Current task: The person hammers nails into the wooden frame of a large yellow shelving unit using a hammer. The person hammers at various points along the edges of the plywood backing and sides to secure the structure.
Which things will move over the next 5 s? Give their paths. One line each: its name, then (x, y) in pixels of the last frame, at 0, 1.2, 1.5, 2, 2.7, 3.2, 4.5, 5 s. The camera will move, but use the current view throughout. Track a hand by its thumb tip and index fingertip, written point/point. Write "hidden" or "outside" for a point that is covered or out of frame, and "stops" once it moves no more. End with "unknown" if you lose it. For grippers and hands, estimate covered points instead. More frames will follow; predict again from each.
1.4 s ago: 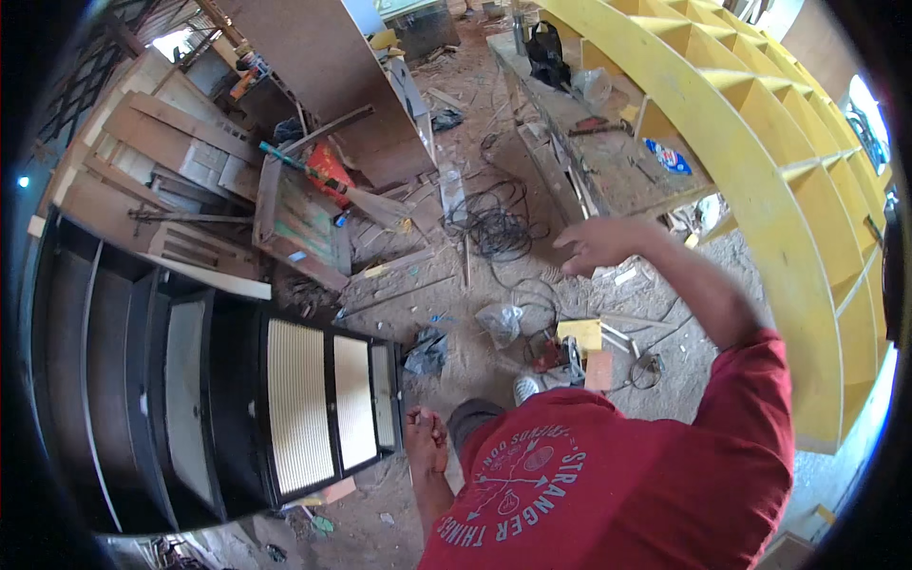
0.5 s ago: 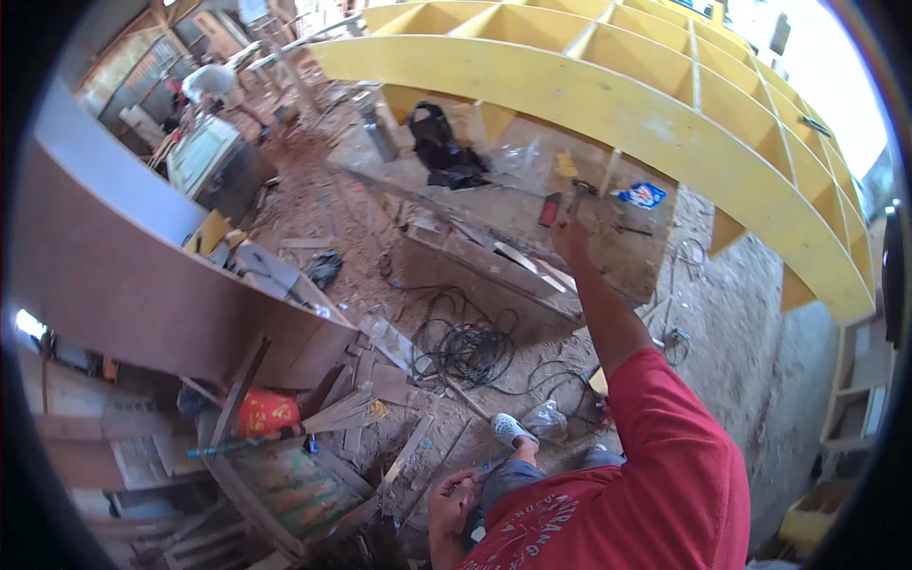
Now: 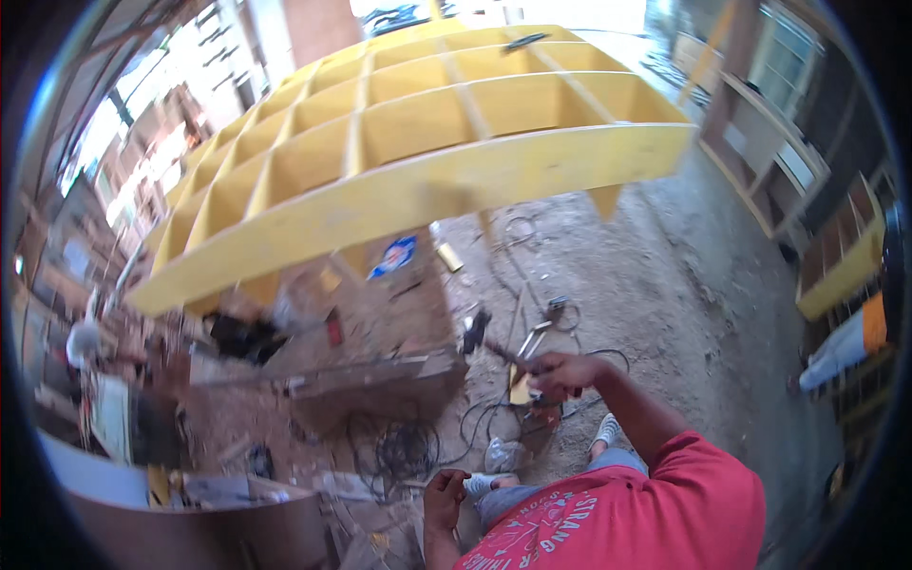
ball-peen hammer: (499, 349) (702, 121) (651, 72) (591, 48) (603, 59) (601, 86) (592, 75) (593, 72)
left hand: (459, 473)/(462, 475) (683, 111)/(678, 121) (662, 89)/(660, 96) (652, 64)/(654, 71) (585, 39)/(583, 43) (588, 50)/(586, 49) stops
right hand: (533, 386)/(524, 383) (714, 133)/(710, 122) (668, 78)/(660, 68) (611, 46)/(600, 40) (616, 65)/(609, 55) (613, 91)/(605, 84) (607, 79)/(600, 73) (608, 77)/(602, 70)

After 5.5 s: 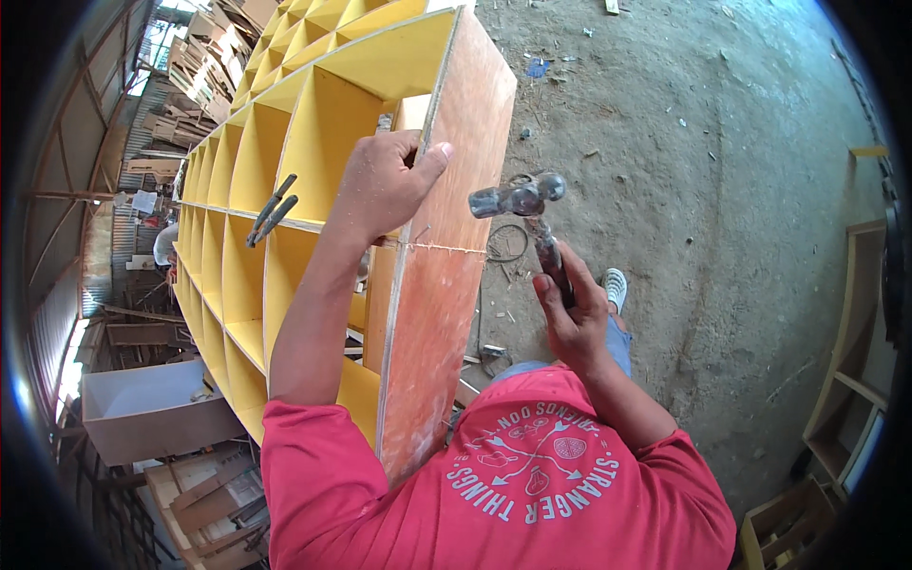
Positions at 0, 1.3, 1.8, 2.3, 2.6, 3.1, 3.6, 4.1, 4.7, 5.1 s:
ball-peen hammer: (539, 232) (551, 235) (614, 224) (619, 229) (651, 245) (575, 288) (628, 246) (584, 230) (541, 244) (537, 237)
small nail: hidden hidden hidden hidden hidden hidden (535, 294) (503, 271) (465, 246) (441, 230)
left hand: (451, 149)/(422, 171) (465, 145)/(442, 160) (473, 141)/(457, 143) (420, 119)/(433, 121) (551, 288)/(582, 285) (515, 332)/(531, 249) (537, 305)/(545, 279) (456, 237)/(458, 218) (423, 234)/(433, 219) (428, 241)/(442, 213)
right hand: (536, 278)/(550, 240) (554, 286)/(561, 250) (594, 261)/(608, 224) (586, 266)/(593, 254) (568, 278)/(577, 253) (536, 333)/(539, 313) (561, 295)/(563, 298) (534, 264)/(535, 260) (511, 291)/(521, 286) (523, 279)/(527, 276)

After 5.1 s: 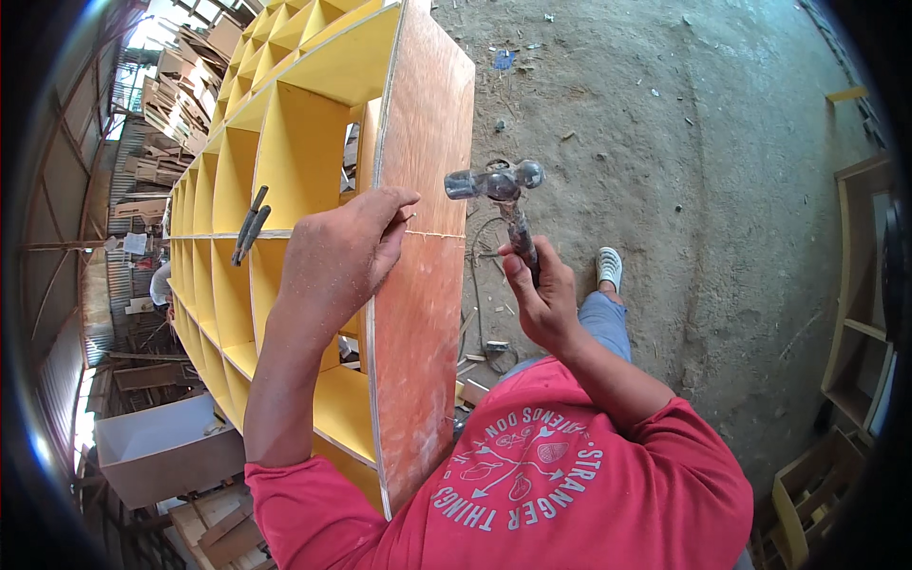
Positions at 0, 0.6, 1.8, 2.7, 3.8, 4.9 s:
ball-peen hammer: (512, 214) (528, 227) (489, 247) (516, 225) (616, 136) (518, 210)
small nail: hidden hidden hidden hidden (472, 194) (482, 257)
left hand: (398, 230)/(407, 198) (397, 232)/(410, 186) (394, 166)/(375, 184) (366, 157)/(361, 166) (457, 216)/(460, 181) (422, 214)/(411, 215)
right hand: (503, 258)/(508, 255) (506, 271)/(509, 270) (480, 282)/(487, 275) (495, 272)/(504, 266) (498, 201)/(493, 192) (499, 259)/(501, 259)

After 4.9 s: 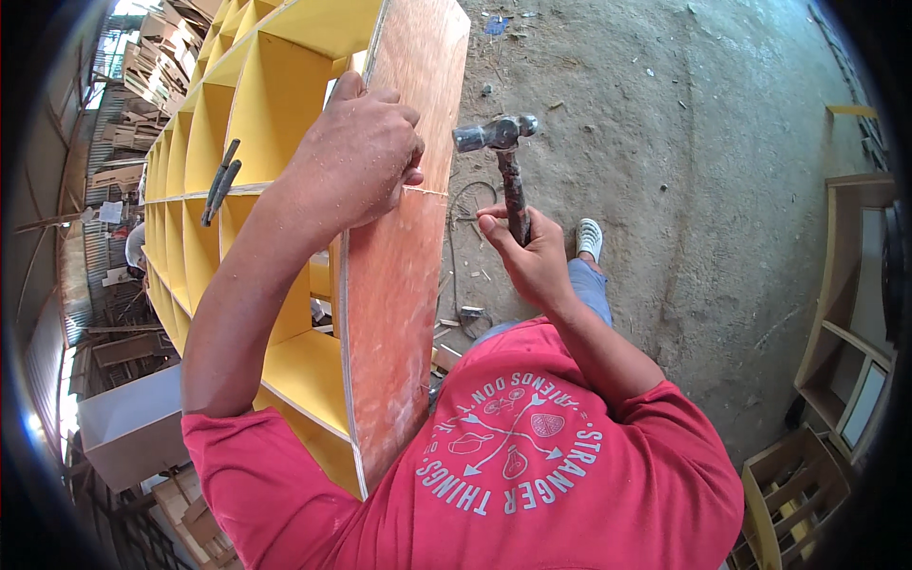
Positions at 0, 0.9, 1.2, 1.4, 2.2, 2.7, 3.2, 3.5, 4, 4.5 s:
ball-peen hammer: (509, 171) (480, 194) (480, 206) (474, 207) (521, 212) (544, 141) (257, 73) (242, 147) (218, 242) (209, 230)
left hand: (407, 168)/(395, 169) (404, 174)/(400, 176) (405, 177)/(399, 175) (406, 181)/(404, 172) (386, 120)/(359, 150) (351, 108)/(349, 130) (260, 279)/(261, 252) (265, 305)/(254, 289) (251, 250)/(256, 229) (249, 243)/(261, 224)
right hand: (485, 220)/(487, 221) (486, 230)/(490, 237) (482, 243)/(486, 249) (478, 243)/(485, 251) (495, 245)/(493, 243) (525, 167)/(522, 181) (266, 63)/(273, 51) (252, 122)/(247, 109) (249, 235)/(257, 222) (241, 213)/(257, 193)

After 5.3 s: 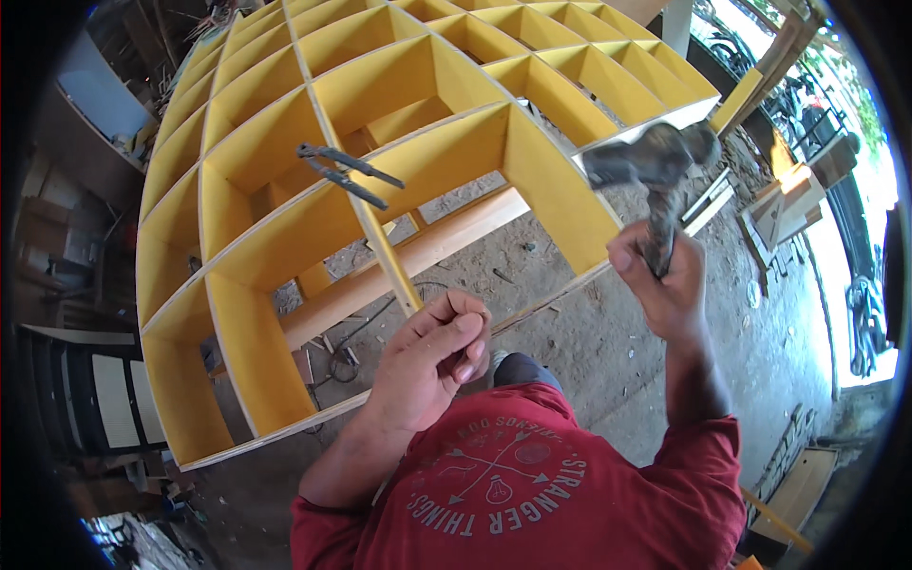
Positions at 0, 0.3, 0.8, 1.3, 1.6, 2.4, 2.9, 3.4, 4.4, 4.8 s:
ball-peen hammer: (661, 199) (677, 290) (668, 243) (656, 236) (627, 234) (641, 269) (633, 294) (636, 308) (635, 303) (629, 298)
small nail: hidden hidden hidden (636, 286) (617, 264) hidden hidden hidden hidden hidden
left hand: (467, 314)/(482, 314) (602, 323)/(602, 315) (646, 297)/(640, 284) (621, 301)/(642, 288) (599, 274)/(626, 268) (596, 274)/(620, 266) (601, 272)/(621, 265) stops
right hand: (614, 253)/(618, 251) (631, 325)/(631, 315) (645, 287)/(642, 288) (641, 279)/(629, 279) (609, 271)/(599, 254) (634, 284)/(633, 278) (638, 296)/(639, 282) (634, 299)/(644, 285) (628, 280)/(651, 271) (631, 273)/(654, 270)

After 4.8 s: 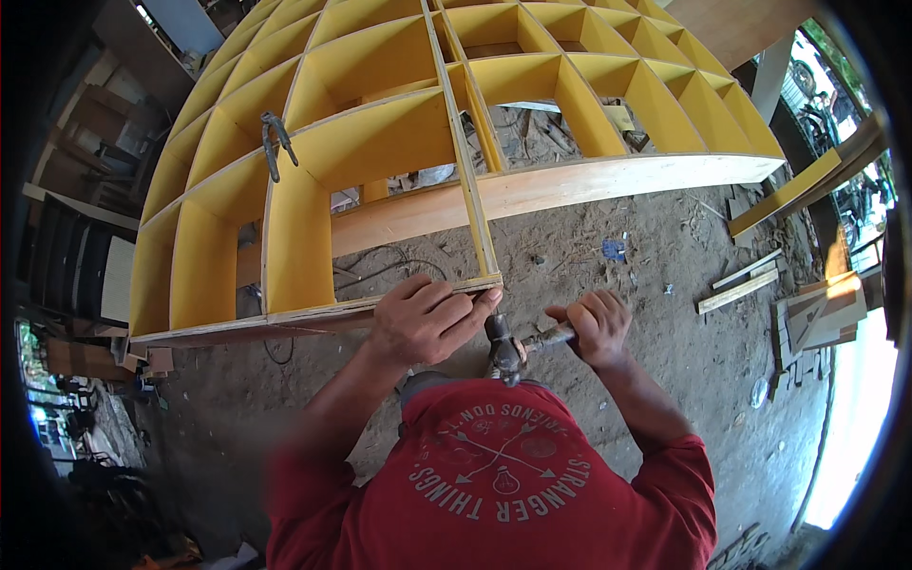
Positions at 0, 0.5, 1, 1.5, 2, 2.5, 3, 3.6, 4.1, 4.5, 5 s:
ball-peen hammer: (533, 343) (541, 342) (608, 292) (631, 284) (202, 360) (225, 391) (245, 385) (253, 406) (261, 409) (266, 431) (254, 436)
black metal pincers: (276, 144) (276, 144) (276, 144) (276, 144) (276, 144) (283, 117) (339, 386) (319, 397) (313, 394) (340, 367) (341, 379)
left hand: (482, 304)/(500, 295) (484, 303)/(497, 295) (452, 357)/(447, 350) (322, 355)/(330, 358) (186, 345)/(218, 356) (222, 368)/(234, 390) (228, 356)/(239, 366) (243, 379)/(257, 384) (250, 383)/(264, 391) (254, 405)/(266, 404) (242, 410)/(255, 418)
right hand: (549, 316)/(576, 323) (557, 305)/(584, 312) (577, 295)/(581, 301) (586, 281)/(586, 288) (226, 309)/(240, 276) (301, 137)/(326, 128) (351, 429)/(351, 397) (325, 421)/(332, 384) (316, 415)/(317, 388) (357, 396)/(350, 390) (355, 404)/(345, 385)

